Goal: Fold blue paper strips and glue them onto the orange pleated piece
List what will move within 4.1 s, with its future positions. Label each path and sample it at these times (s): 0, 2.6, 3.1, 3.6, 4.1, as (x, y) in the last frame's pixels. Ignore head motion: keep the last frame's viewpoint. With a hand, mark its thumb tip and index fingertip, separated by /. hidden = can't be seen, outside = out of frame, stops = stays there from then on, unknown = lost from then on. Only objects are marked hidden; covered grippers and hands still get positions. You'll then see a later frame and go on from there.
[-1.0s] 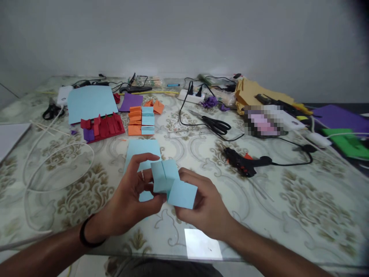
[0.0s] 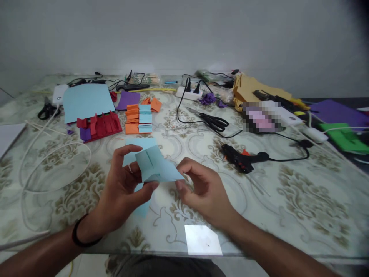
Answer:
folded light blue paper strip: (158, 167) (169, 170) (156, 161) (151, 159) (160, 170)
left hand: (157, 182)/(142, 153) (155, 174)/(157, 179) (144, 164)/(146, 168) (138, 161)/(140, 165) (147, 180)/(143, 173)

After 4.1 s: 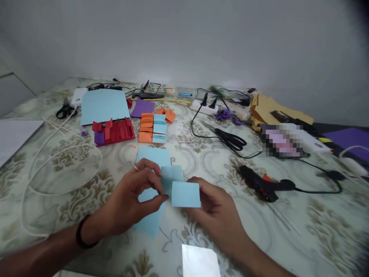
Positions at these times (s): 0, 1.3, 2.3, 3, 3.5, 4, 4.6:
folded light blue paper strip: (179, 188) (173, 189) (169, 201) (173, 204) (175, 194) (172, 199) (173, 197)
left hand: (163, 197)/(161, 190) (166, 199)/(162, 204) (163, 205)/(149, 212) (162, 209)/(170, 191) (161, 200)/(166, 204) (160, 202)/(165, 211) (162, 201)/(169, 203)
right hand: (183, 200)/(185, 202) (173, 197)/(174, 200) (178, 209)/(182, 208) (189, 203)/(185, 207) (198, 188)/(186, 182) (179, 199)/(179, 197) (181, 198)/(177, 197)

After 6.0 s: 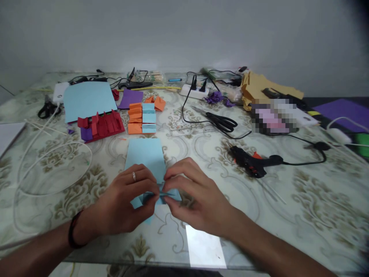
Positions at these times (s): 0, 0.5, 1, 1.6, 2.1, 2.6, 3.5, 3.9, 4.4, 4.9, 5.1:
folded light blue paper strip: (163, 193) (164, 196) (168, 193) (161, 199) (162, 190) (164, 196) (160, 183) (164, 180) (158, 180) (156, 190) (156, 191)
left hand: (153, 191)/(158, 199) (153, 196)/(159, 203) (144, 182)/(147, 184) (151, 196)/(159, 203) (144, 189)/(150, 195) (140, 188)/(147, 193) (148, 184)/(156, 175) (148, 183)/(157, 179) (150, 180)/(149, 182) (155, 183)/(160, 181) (153, 187)/(158, 179)
right hand: (168, 194)/(166, 195) (169, 195)/(166, 202) (177, 188)/(175, 194) (166, 198)/(165, 203) (176, 190)/(175, 190) (176, 190)/(175, 195) (164, 199)/(161, 171) (165, 196)/(163, 169) (166, 201)/(159, 173) (165, 184)/(165, 194) (165, 186)/(160, 187)

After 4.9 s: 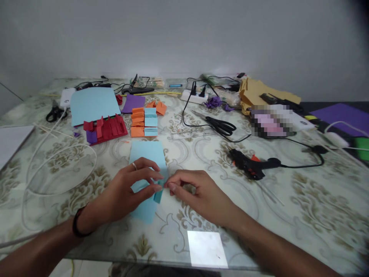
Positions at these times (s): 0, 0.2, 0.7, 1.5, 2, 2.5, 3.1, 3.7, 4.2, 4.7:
folded light blue paper strip: (158, 189) (158, 190) (155, 188) (158, 178) (158, 176) (161, 180) (160, 177) (159, 179) (157, 182) (163, 182)
left hand: (157, 183)/(162, 182) (156, 187)/(161, 180) (151, 193)/(157, 185) (154, 185)/(156, 171) (147, 179)/(155, 167) (155, 184)/(158, 168) (153, 181)/(156, 168) (157, 185)/(152, 189) (155, 180)/(156, 178) (147, 181)/(156, 177)
right hand: (167, 184)/(167, 194) (167, 187)/(163, 187) (162, 194)/(163, 194) (176, 181)/(167, 178) (174, 182)/(163, 175) (166, 189)/(164, 179) (168, 184)/(170, 182) (166, 189)/(163, 187) (166, 193)/(164, 191) (165, 184)/(160, 170)

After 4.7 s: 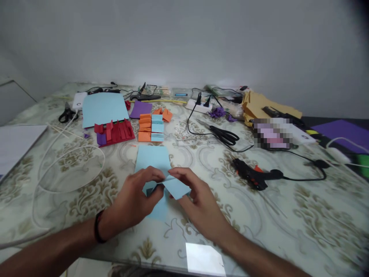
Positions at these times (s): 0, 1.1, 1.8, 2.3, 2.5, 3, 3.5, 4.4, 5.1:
folded light blue paper strip: (171, 186) (161, 175) (162, 172) (160, 175) (159, 175) (164, 174) (163, 173) (164, 180) (166, 185)
left hand: (155, 184)/(164, 181) (151, 173)/(153, 170) (155, 174)/(157, 162) (151, 173)/(155, 164) (154, 173)/(155, 165) (157, 178)/(157, 169) (156, 179)/(157, 174) (152, 169)/(161, 173) (163, 177)/(161, 176)
right hand: (173, 188)/(168, 174) (161, 174)/(162, 179) (162, 174)/(169, 164) (159, 174)/(163, 167) (157, 174)/(162, 170) (166, 168)/(167, 167) (165, 172)/(167, 168) (165, 174)/(162, 170) (165, 177)/(160, 170)

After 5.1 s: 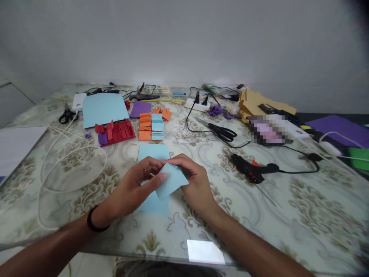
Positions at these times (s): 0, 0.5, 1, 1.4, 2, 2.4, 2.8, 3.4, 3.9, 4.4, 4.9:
folded light blue paper strip: (169, 180) (170, 184) (170, 183) (165, 183) (155, 168) (150, 177) (148, 180) (158, 175) (161, 171) (161, 175) (167, 186)
left hand: (165, 173)/(163, 172) (166, 174)/(165, 179) (166, 174)/(160, 180) (165, 176)/(158, 182) (146, 172)/(153, 152) (140, 172)/(151, 162) (145, 174)/(155, 168) (146, 178)/(157, 165) (159, 168)/(157, 156) (159, 165)/(154, 173) (162, 170)/(155, 180)
right hand: (167, 173)/(162, 166) (165, 173)/(162, 170) (164, 177)/(160, 170) (164, 171)/(160, 172) (163, 171)/(169, 172) (153, 189)/(164, 185) (152, 191)/(162, 188) (170, 165)/(175, 168) (166, 164)/(169, 166) (165, 167)/(165, 167) (171, 174)/(172, 178)

